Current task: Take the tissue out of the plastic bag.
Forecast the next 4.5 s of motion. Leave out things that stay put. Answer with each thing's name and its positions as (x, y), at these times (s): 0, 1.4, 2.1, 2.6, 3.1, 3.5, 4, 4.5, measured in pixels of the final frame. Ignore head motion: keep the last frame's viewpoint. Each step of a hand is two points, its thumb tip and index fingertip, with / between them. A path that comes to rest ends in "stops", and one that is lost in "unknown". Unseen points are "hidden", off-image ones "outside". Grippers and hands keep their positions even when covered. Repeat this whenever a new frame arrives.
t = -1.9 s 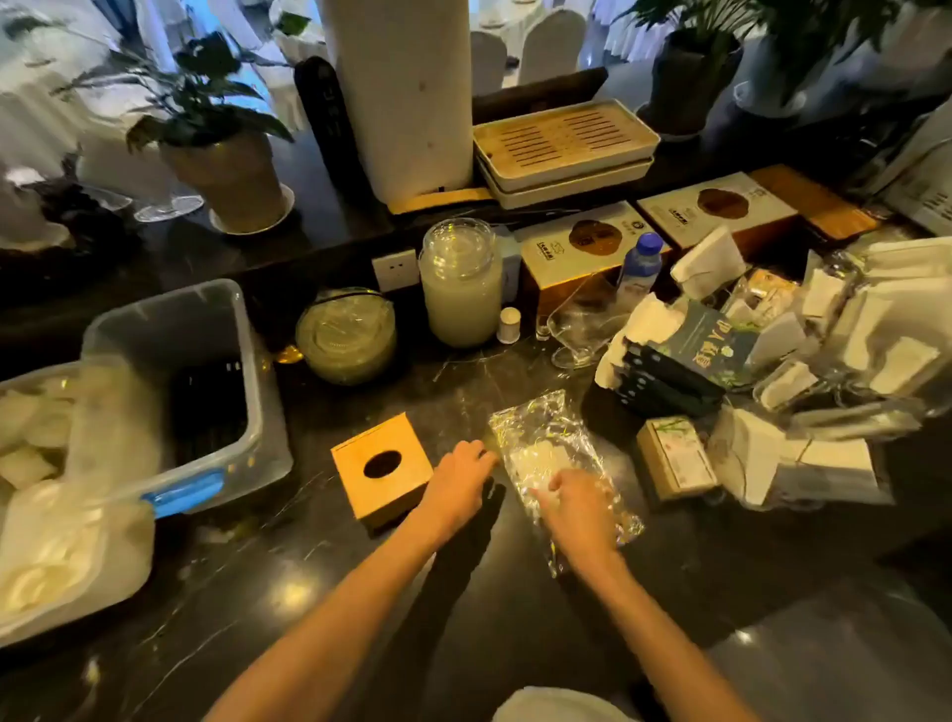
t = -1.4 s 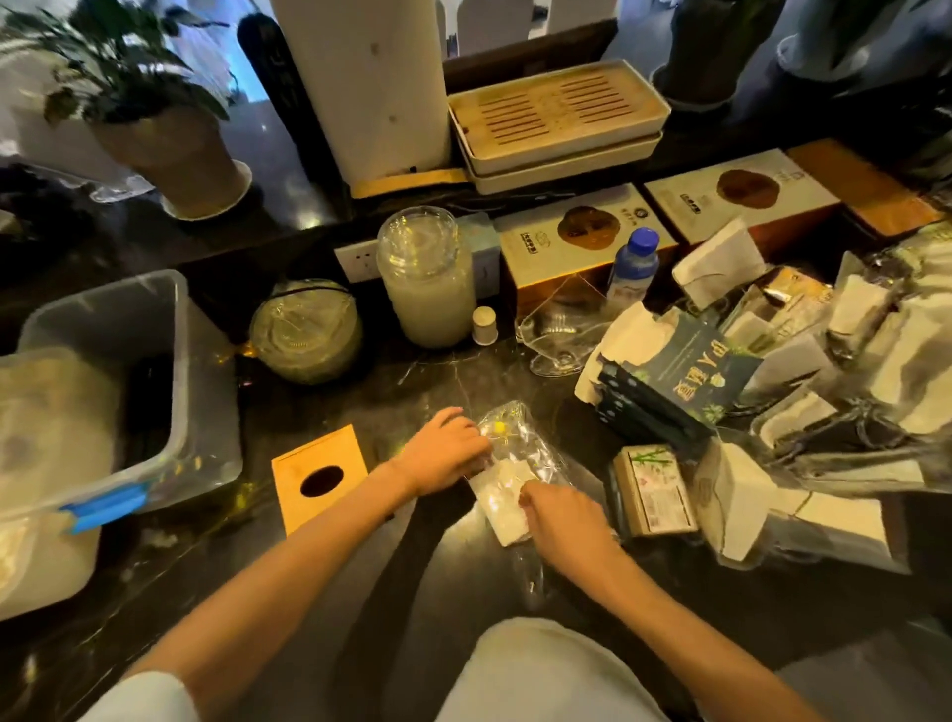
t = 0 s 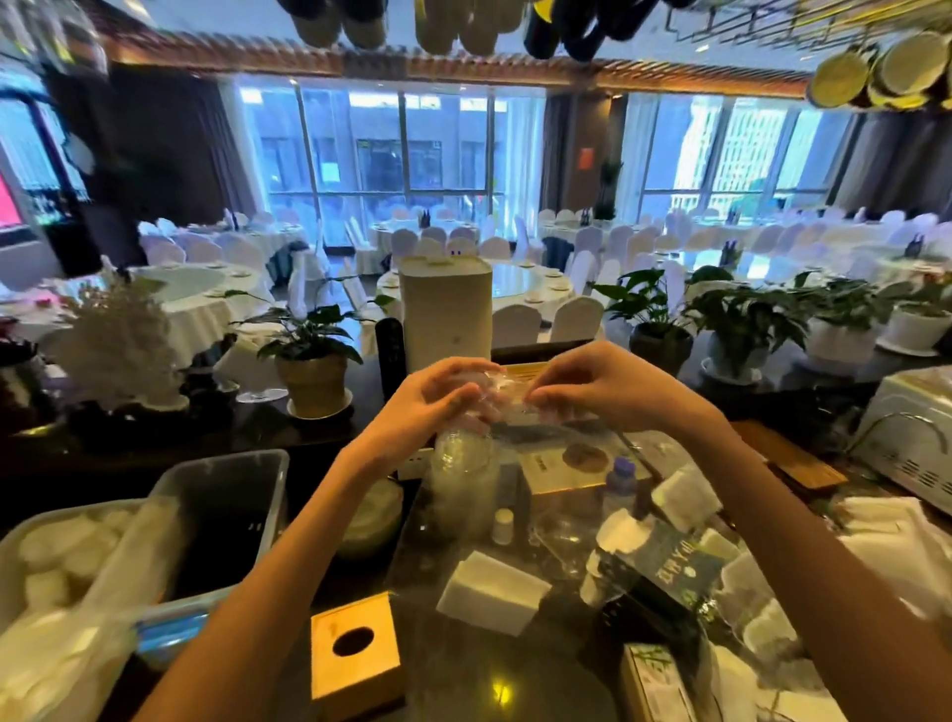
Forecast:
clear plastic bag: (498, 529) (365, 388) (404, 373) (435, 375) (445, 419) (447, 630) (457, 677) (481, 666)
white tissue stack: (492, 592) (355, 474) (451, 433) (473, 462) (500, 488) (446, 649) (447, 690) (459, 716)
left hand: (482, 390)/(499, 374) (325, 301)/(355, 295) (341, 274)/(326, 237) (470, 240)/(461, 229) (440, 305)/(427, 326) (463, 554)/(456, 558) (438, 611)/(440, 603) (455, 582)/(445, 574)
right hand: (531, 397)/(525, 399) (349, 192)/(349, 175) (425, 310)/(470, 213) (463, 343)/(513, 244) (556, 345)/(587, 287) (498, 621)/(471, 597) outside/(490, 689) outside

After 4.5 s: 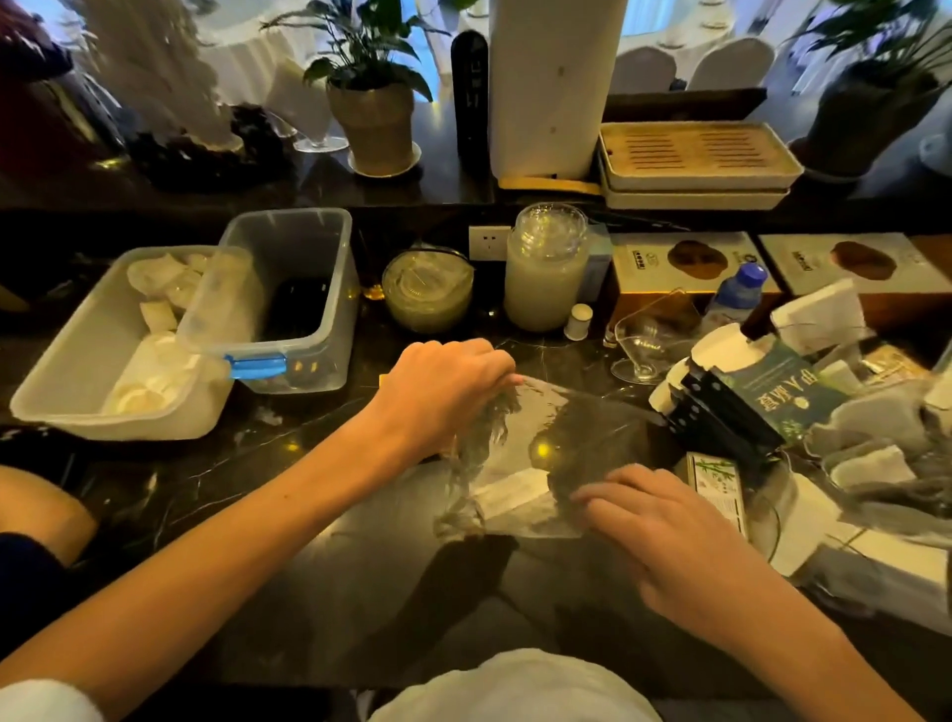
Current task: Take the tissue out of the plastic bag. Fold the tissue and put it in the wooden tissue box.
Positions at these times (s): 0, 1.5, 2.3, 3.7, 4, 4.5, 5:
clear plastic bag: (543, 459) (535, 500) (479, 382) (264, 511) (272, 505) (278, 514) (278, 514)
white tissue stack: (513, 497) (468, 513) (475, 445) (471, 505) (474, 502) (464, 497) (464, 497)
wooden tissue box: (422, 419) (422, 419) (422, 419) (422, 419) (422, 419) (419, 409) (417, 499)
left hand: (525, 374)/(514, 362) (519, 434)/(535, 421) (460, 380)/(485, 372) (251, 562)/(281, 514) (269, 557)/(285, 506) (383, 397)/(395, 386) (365, 498)/(375, 473)
right hand: (620, 598)/(580, 556) (498, 489)/(496, 477) (519, 437)/(491, 431) (506, 506)/(521, 504) (508, 508)/(534, 506) (441, 389)/(437, 392) (437, 508)/(450, 482)

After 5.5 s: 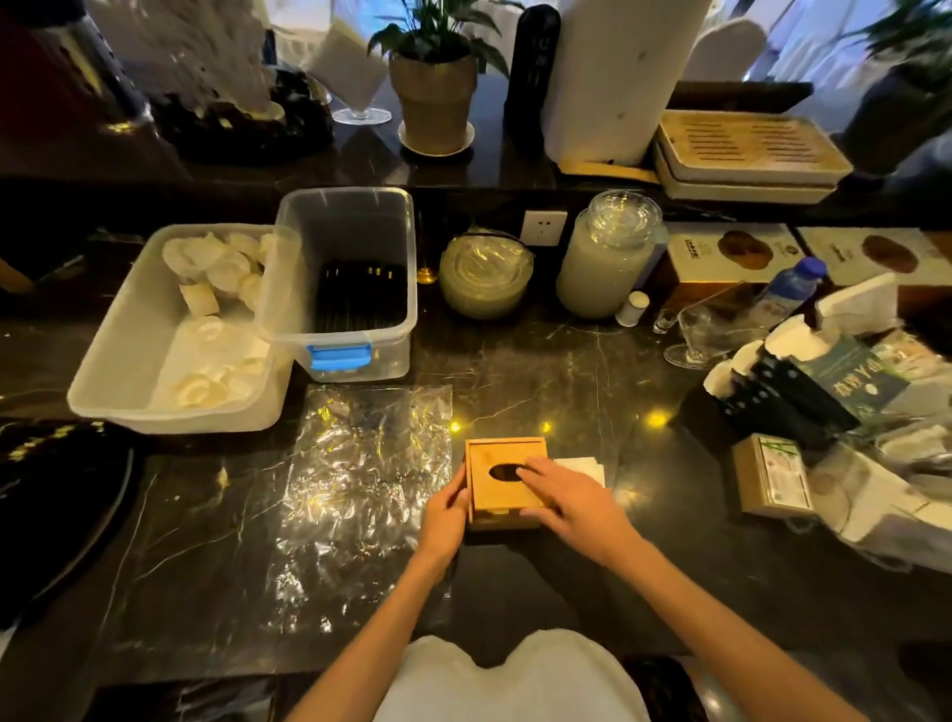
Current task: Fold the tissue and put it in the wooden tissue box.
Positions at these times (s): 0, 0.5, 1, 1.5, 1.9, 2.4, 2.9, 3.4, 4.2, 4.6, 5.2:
white tissue stack: (585, 472) (585, 472) (607, 492) (670, 484) (683, 492) (715, 508) (669, 489) (534, 465) (493, 498) (490, 498) (511, 490)
left hand: (466, 490)/(464, 464) (468, 490)/(457, 454) (591, 493)/(557, 470) (639, 505)/(605, 448) (647, 510)/(639, 468) (669, 493)/(661, 483) (527, 453)/(527, 444) (475, 496)/(468, 468) (468, 500)/(463, 466) (465, 499)/(465, 468) (468, 425)/(508, 424)
right hand: (522, 512)/(518, 469) (561, 415)/(563, 417) (603, 494)/(603, 505) (656, 492)/(650, 470) (679, 514)/(676, 454) (710, 510)/(690, 487) (659, 493)/(636, 480) (535, 467)/(522, 446) (500, 489)/(499, 476) (509, 504)/(485, 473) (555, 420)/(524, 414)

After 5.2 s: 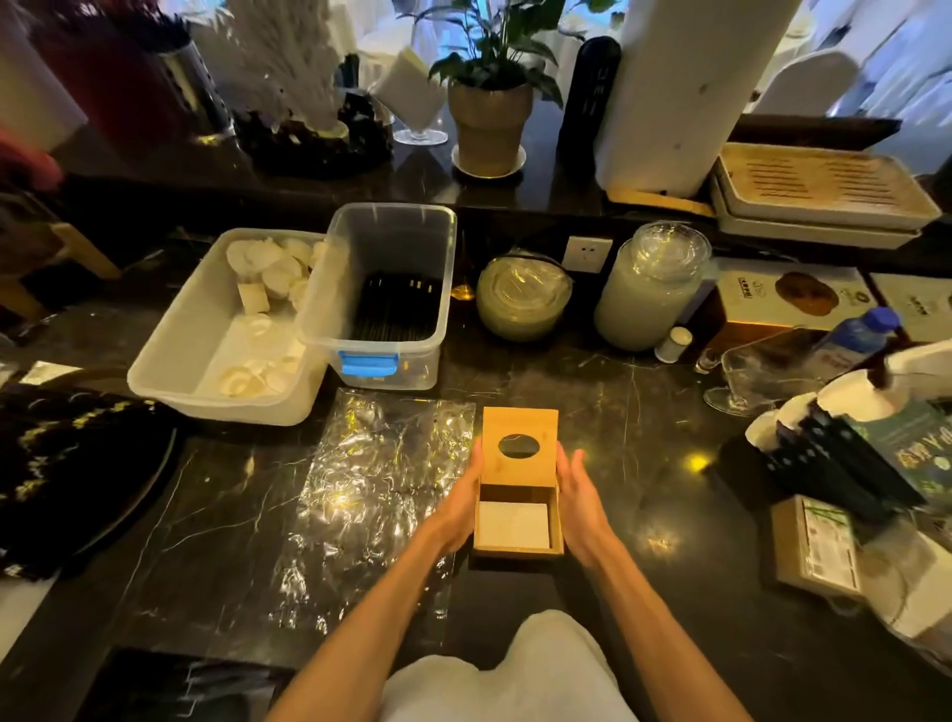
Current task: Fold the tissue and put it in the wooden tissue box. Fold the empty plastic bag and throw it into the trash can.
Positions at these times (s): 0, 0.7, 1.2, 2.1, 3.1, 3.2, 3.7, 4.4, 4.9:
clear plastic bag: (376, 503) (376, 503) (376, 503) (376, 503) (482, 483) (495, 445) (678, 91) (668, 173) (638, 176)
white tissue stack: (513, 525) (513, 525) (535, 428) hidden hidden hidden hidden hidden hidden
wooden tissue box: (518, 506) (519, 509) (535, 432) (536, 381) stops
left hand: (481, 445)/(522, 450) (492, 500)/(472, 445) (513, 427)/(506, 410) (453, 408)/(459, 395) (397, 455)/(408, 450) (406, 407)/(418, 400) (457, 11)/(454, 0) (436, 64)/outside (564, 107)/(564, 87)
right hand: (572, 452)/(541, 442) (553, 500)/(563, 466) (558, 437)/(570, 414) (585, 403)/(601, 397) (576, 482)/(572, 465) (601, 435)/(595, 413) outside (856, 14)/outside outside

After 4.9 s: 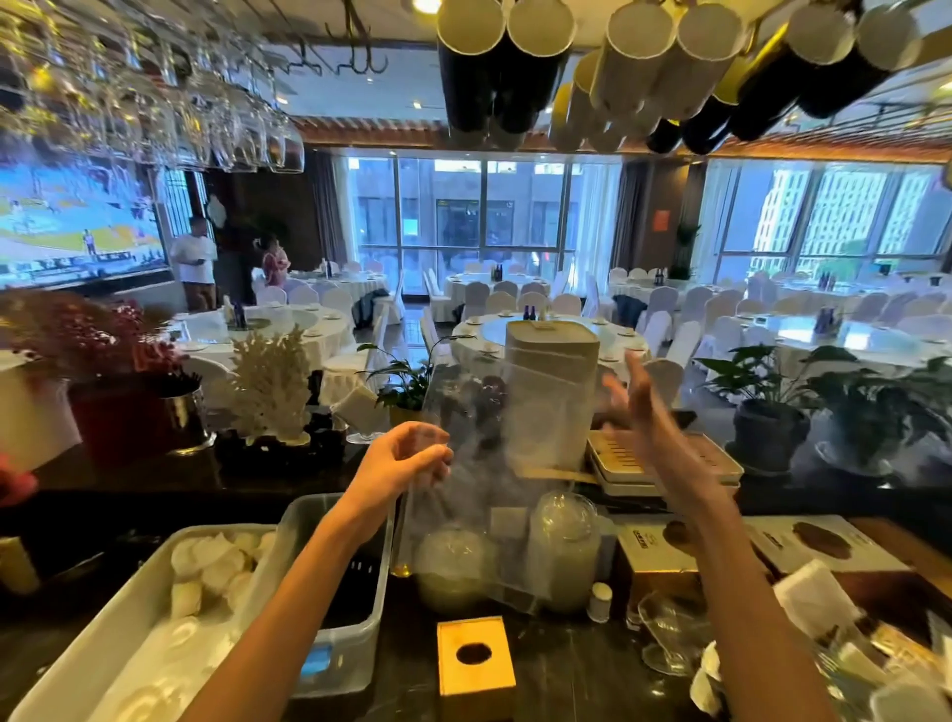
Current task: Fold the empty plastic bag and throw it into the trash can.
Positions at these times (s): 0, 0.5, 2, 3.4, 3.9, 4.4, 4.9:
clear plastic bag: (498, 479) (485, 485) (380, 486) outside outside outside outside
left hand: (447, 449)/(447, 438) (424, 452)/(431, 441) (360, 472)/(361, 468) outside outside outside outside
right hand: (631, 376)/(614, 342) (549, 479)/(538, 452) (404, 390)/(427, 343) outside outside unknown

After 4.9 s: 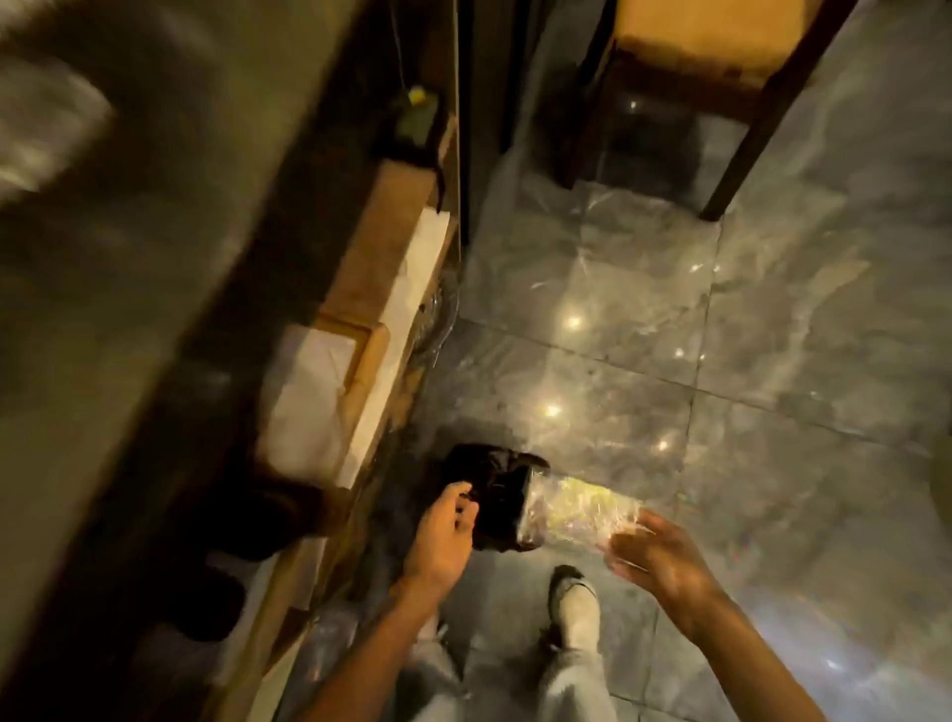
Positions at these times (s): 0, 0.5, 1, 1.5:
clear plastic bag: (583, 514) (523, 504) (505, 500) hidden
left hand: (473, 509)/(468, 490) (485, 495)/(480, 458) (486, 497)/(482, 460) (479, 496)/(468, 455)
right hand: (622, 546)/(619, 524) (535, 517)/(534, 498) (497, 518)/(522, 487) (493, 514)/(509, 477)

